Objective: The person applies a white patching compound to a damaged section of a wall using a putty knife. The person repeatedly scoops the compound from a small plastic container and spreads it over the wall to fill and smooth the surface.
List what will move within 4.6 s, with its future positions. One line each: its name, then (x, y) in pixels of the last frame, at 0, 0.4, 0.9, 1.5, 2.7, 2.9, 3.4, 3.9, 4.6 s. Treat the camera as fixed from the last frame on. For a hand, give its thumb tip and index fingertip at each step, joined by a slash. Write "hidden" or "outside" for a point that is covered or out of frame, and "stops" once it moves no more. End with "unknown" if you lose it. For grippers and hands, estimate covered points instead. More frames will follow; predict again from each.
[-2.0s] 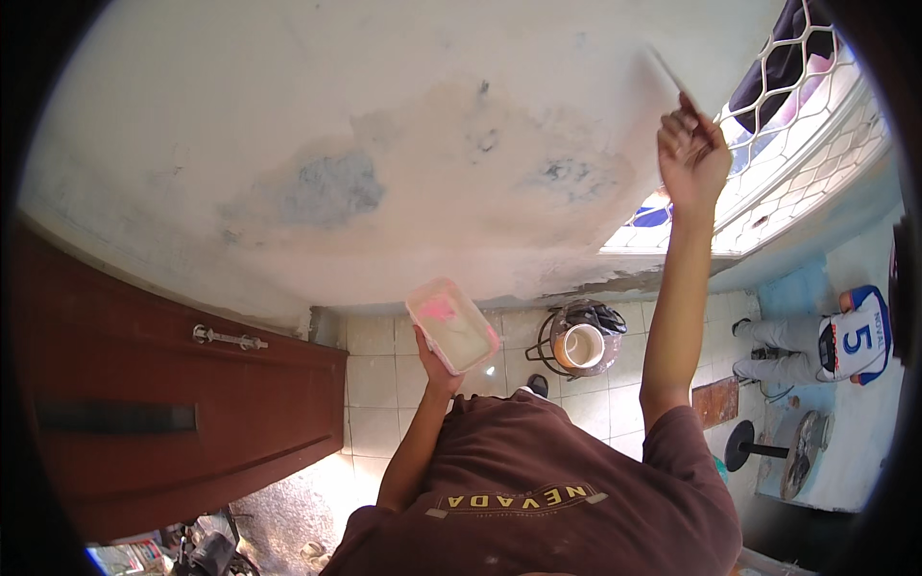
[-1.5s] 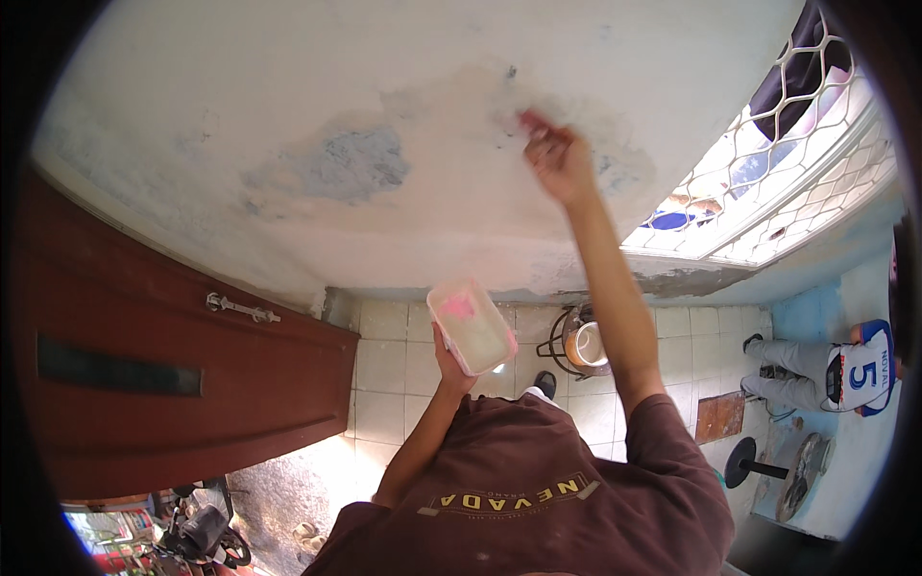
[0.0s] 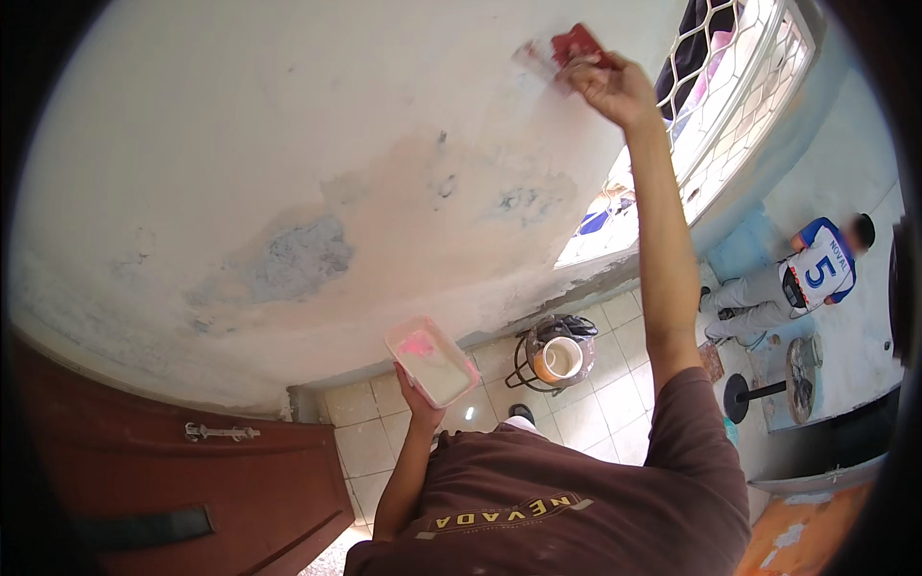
pink plastic container: (432, 363) (449, 360) (476, 375) (497, 395) (482, 401) (489, 393) (459, 375) (421, 356) (380, 366)
red putty knife: (568, 52) (517, 194) (588, 161) (652, 130) (585, 146) (639, 132) (452, 221) (461, 188) (403, 111)
left hand: (396, 363)/(419, 344) (415, 367)/(432, 343) (449, 392)/(457, 365) (473, 414)/(480, 384) (461, 420)/(465, 391) (467, 413)/(470, 385) (427, 395)/(436, 366) (385, 363)/(404, 338) (345, 371)/(369, 350)
right hand: (599, 54)/(578, 49) (550, 188)/(522, 184) (601, 170)/(576, 160) (664, 146)/(658, 138) (611, 150)/(604, 145) (659, 151)/(650, 145) (467, 215)/(443, 217) (488, 179)/(487, 189) (434, 106)/(427, 118)

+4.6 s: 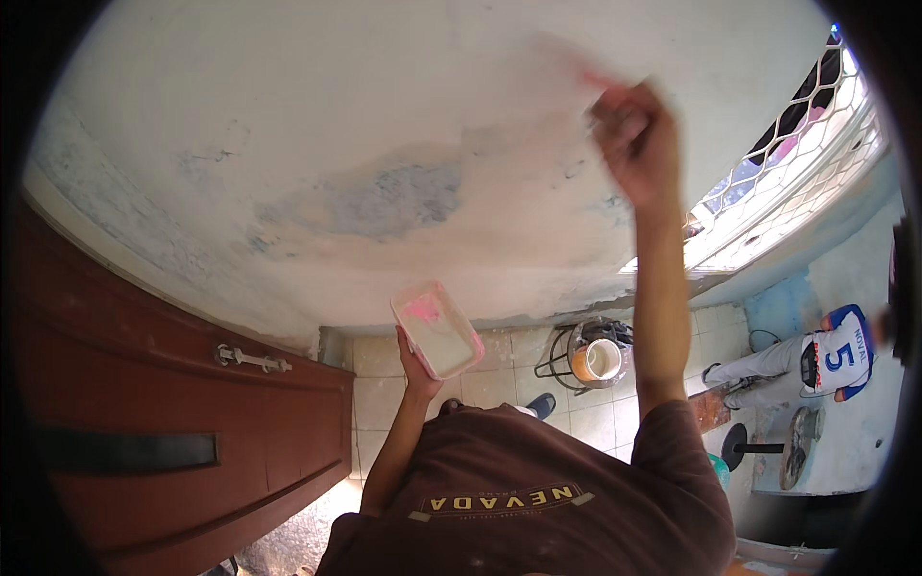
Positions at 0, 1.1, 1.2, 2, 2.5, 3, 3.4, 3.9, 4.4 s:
pink plastic container: (436, 331) (430, 350) (432, 357) (415, 373) (418, 363) (440, 351) (442, 350) (456, 344) (438, 349)
red putty knife: (591, 76) (507, 96) (522, 51) (532, 187) (550, 252) (502, 227) (592, 188) (490, 264) (546, 177)
left hand: (397, 328)/(427, 311) (392, 349)/(421, 331) (394, 356)/(423, 338) (376, 374)/(404, 354) (382, 366)/(407, 346) (404, 349)/(430, 333) (408, 346)/(432, 330) (418, 343)/(449, 327) (401, 348)/(435, 326)
right hand: (624, 86)/(618, 96) (534, 85)/(531, 90) (555, 50)/(551, 60) (515, 185)/(516, 196) (554, 242)/(539, 251) (501, 237)/(497, 238) (606, 178)/(598, 185) (501, 257)/(490, 263) (573, 193)/(551, 185)

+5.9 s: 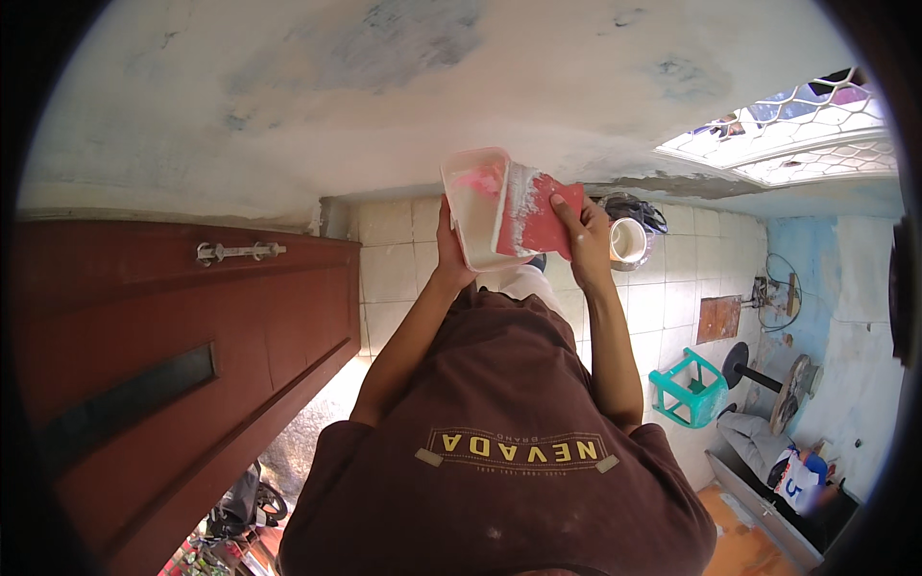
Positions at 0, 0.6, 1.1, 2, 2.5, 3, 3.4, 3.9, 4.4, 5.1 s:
pink plastic container: (483, 209) (495, 199) (502, 196) (518, 191) (512, 200) (489, 195) (456, 194) (471, 193) (458, 191) (467, 192)
red putty knife: (539, 213) (591, 136) (656, 74) (582, 111) (653, 82) (577, 89) (553, 100) (694, 40) (556, 125) (544, 129)
left hand: (447, 196)/(490, 184) (455, 188)/(485, 174) (464, 193)/(490, 176) (483, 193)/(505, 172) (474, 201)/(496, 180) (450, 197)/(474, 177) (414, 193)/(442, 173) (428, 183)/(463, 170) (416, 185)/(448, 170) (427, 186)/(459, 171)
right hand: (557, 199)/(549, 204) (611, 139)/(594, 136) (674, 83)/(656, 75) (599, 114)/(584, 113) (675, 93)/(664, 89) (585, 82)/(573, 95) (572, 97)/(556, 106) (706, 39)/(693, 34) (570, 125)/(560, 124) (560, 130)/(547, 129)

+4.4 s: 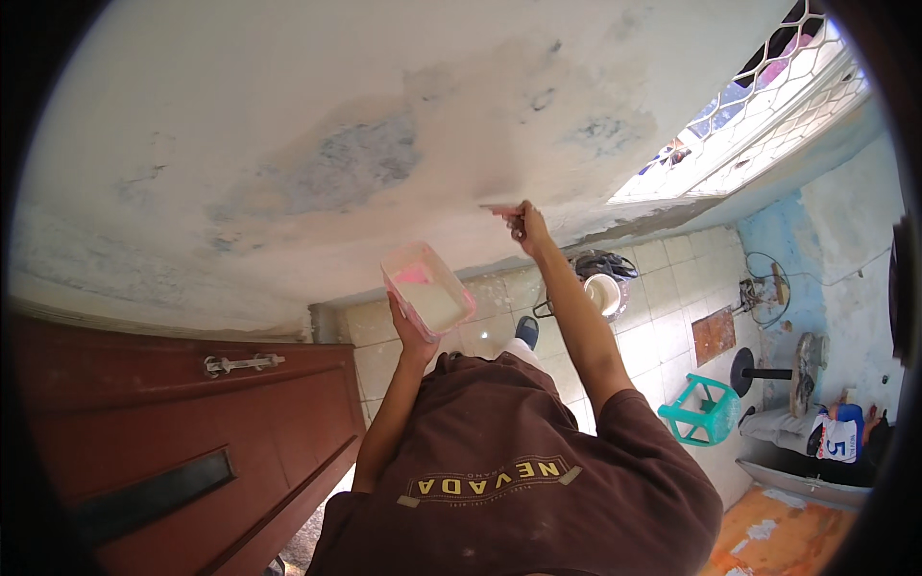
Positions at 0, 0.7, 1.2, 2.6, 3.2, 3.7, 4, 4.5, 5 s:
pink plastic container: (428, 291) (436, 291) (452, 286) (547, 296) (560, 281) (570, 272) (571, 269) (570, 282) (571, 267)
red putty knife: (504, 210) (494, 217) (508, 164) (685, 111) (683, 84) (688, 144) (679, 146) (697, 125) (708, 137)
left hand: (390, 292)/(416, 273) (399, 292)/(426, 272) (416, 293)/(439, 270) (521, 309)/(530, 284) (534, 289)/(543, 266) (543, 279)/(552, 257) (546, 275)/(556, 255) (546, 286)/(553, 265) (544, 270)/(556, 251)
right hand: (517, 207)/(508, 208) (508, 214)/(497, 216) (531, 164)/(521, 165) (693, 133)/(685, 122) (700, 85)/(683, 81) (702, 142)/(702, 151) (683, 139)/(677, 141) (707, 125)/(698, 124) (720, 147)/(714, 147)

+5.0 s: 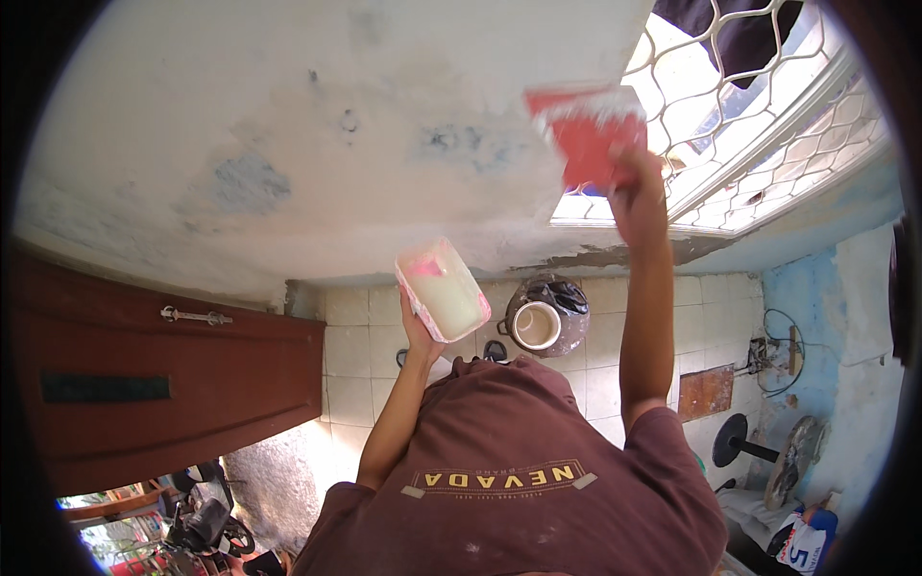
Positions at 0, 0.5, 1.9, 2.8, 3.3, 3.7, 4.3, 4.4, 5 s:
pink plastic container: (442, 291) (475, 289) (463, 284) (459, 279) (454, 282) (459, 287) (444, 292) stops
red putty knife: (591, 137) (534, 279) (519, 280) (585, 101) (571, 169) (575, 96) (525, 63) (537, 85) (549, 72)
left hand: (403, 289)/(432, 271) (430, 277)/(469, 267) (428, 276)/(468, 258) (419, 278)/(449, 259) (415, 284)/(445, 264) (420, 287)/(451, 269) (406, 295)/(434, 274) stops
right hand: (613, 151)/(604, 151) (540, 294)/(544, 291) (533, 277)/(527, 266) (615, 109)/(585, 100) (590, 161)/(575, 164) (606, 95)/(582, 104) (558, 55)/(527, 64) (568, 87)/(543, 93) (587, 92)/(557, 82)

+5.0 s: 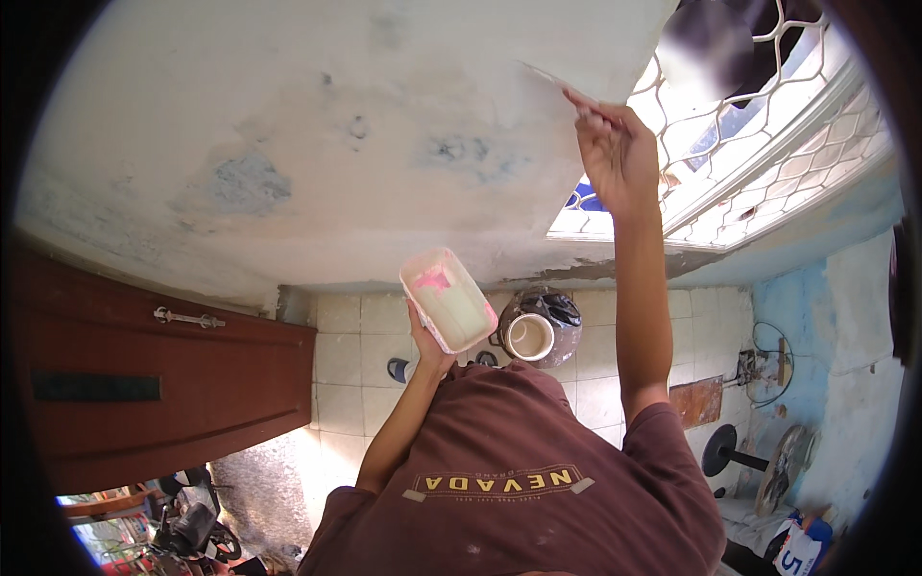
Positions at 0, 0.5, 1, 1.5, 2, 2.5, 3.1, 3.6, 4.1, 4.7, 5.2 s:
pink plastic container: (448, 300) (445, 297) (393, 309) (346, 300) (337, 325) (326, 334) (332, 339) (315, 337) (295, 319) (270, 303) (257, 279)
red putty knife: (566, 89) (563, 88) (411, 297) (352, 292) (324, 312) (301, 332) (306, 339) (314, 350) (305, 307) (270, 183) (273, 218)
left hand: (409, 301)/(439, 281) (403, 297)/(438, 279) (362, 296)/(396, 279) (316, 290)/(353, 275) (308, 313)/(344, 300) (299, 327)/(329, 315) (299, 328)/(335, 319) (288, 326)/(324, 317) (266, 322)/(292, 303) (243, 314)/(260, 292) (230, 283)/(249, 266)
right hand: (602, 111)/(573, 99) (601, 108)/(571, 96) (422, 304)/(429, 294) (355, 302)/(361, 300) (328, 323)/(335, 322) (303, 344)/(314, 345) (309, 350)/(320, 342) (327, 351)/(329, 348) (316, 305)/(310, 300) (289, 177)/(277, 175) (280, 206)/(272, 209)

